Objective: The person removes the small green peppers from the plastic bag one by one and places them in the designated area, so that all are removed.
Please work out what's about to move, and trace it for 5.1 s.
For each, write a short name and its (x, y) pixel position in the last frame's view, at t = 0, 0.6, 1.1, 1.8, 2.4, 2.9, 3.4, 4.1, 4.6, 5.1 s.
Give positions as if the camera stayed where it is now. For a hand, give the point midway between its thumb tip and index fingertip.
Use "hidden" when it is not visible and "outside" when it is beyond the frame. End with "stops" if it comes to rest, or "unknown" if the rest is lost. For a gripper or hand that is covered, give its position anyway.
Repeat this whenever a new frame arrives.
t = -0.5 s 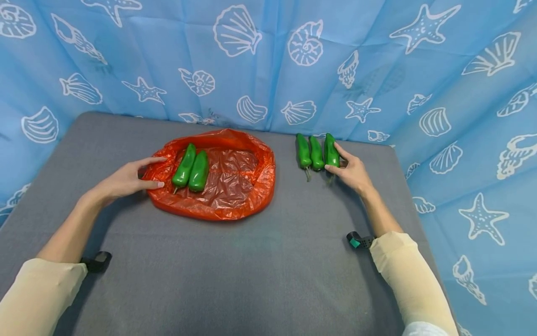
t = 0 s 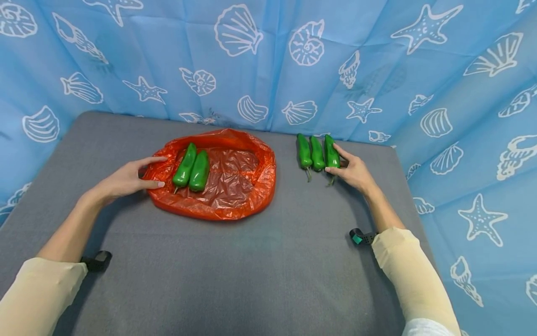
right hand: (335, 156) (334, 156) (336, 156) (341, 155) (339, 151) (324, 153) (303, 155) (279, 160) (259, 165) (244, 165)

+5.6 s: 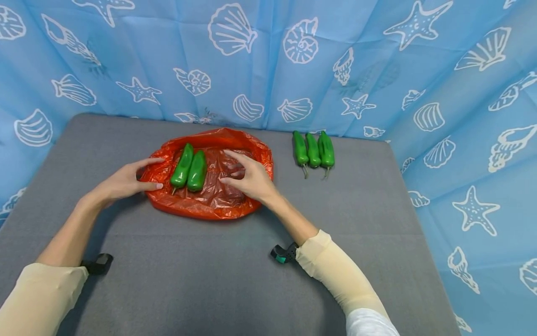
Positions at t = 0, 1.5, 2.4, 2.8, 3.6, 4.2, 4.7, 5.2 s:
small green pepper: (197, 172) (196, 172) (198, 169) (202, 168) (213, 164) (227, 165) (239, 166) (252, 167)
right hand: (227, 165) (198, 171) (197, 170) (201, 170) (213, 166) (226, 166) (239, 168) (252, 170)

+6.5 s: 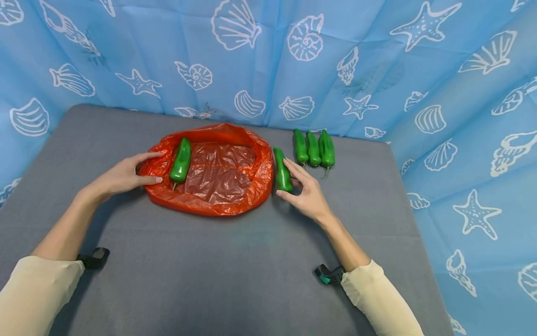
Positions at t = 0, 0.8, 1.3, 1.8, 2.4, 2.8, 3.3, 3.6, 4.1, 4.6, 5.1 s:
small green pepper: (283, 173) (305, 182) (313, 185) stops
right hand: (286, 176) (308, 184) (316, 189) (317, 190) (314, 190) (315, 189) (313, 181) (306, 179) (289, 175) (272, 170) (251, 167)

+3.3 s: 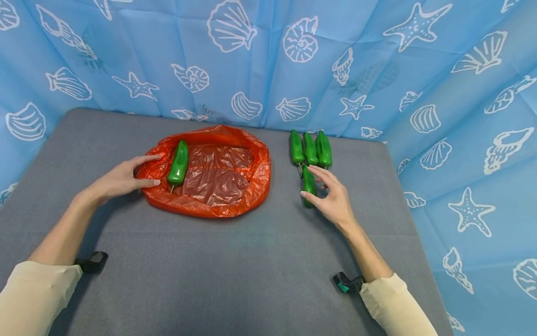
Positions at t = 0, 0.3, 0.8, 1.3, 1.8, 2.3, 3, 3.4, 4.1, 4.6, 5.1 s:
right hand: (310, 181) (304, 179) (286, 175) (270, 170) (249, 168) (231, 168) (210, 165) (199, 165) (189, 165) (181, 165) (174, 166)

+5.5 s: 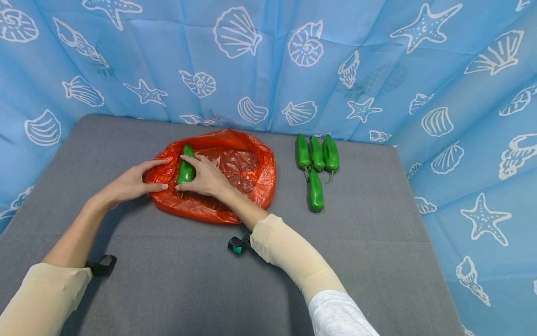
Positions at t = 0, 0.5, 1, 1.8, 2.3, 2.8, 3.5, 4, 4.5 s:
small green pepper: (186, 167) (189, 166) (197, 162) (211, 153) (227, 153) (240, 156) (259, 159) (281, 160) (302, 164)
right hand: (183, 171) (186, 170) (194, 167) (207, 157) (224, 158) (237, 161) (259, 164) (280, 166) (300, 174)

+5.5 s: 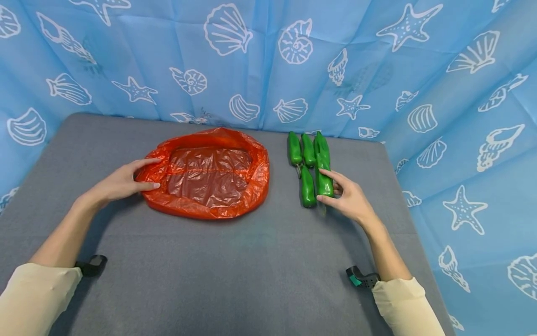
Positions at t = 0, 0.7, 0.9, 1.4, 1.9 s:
small green pepper: (324, 177) (325, 188) (323, 189) (322, 187) hidden

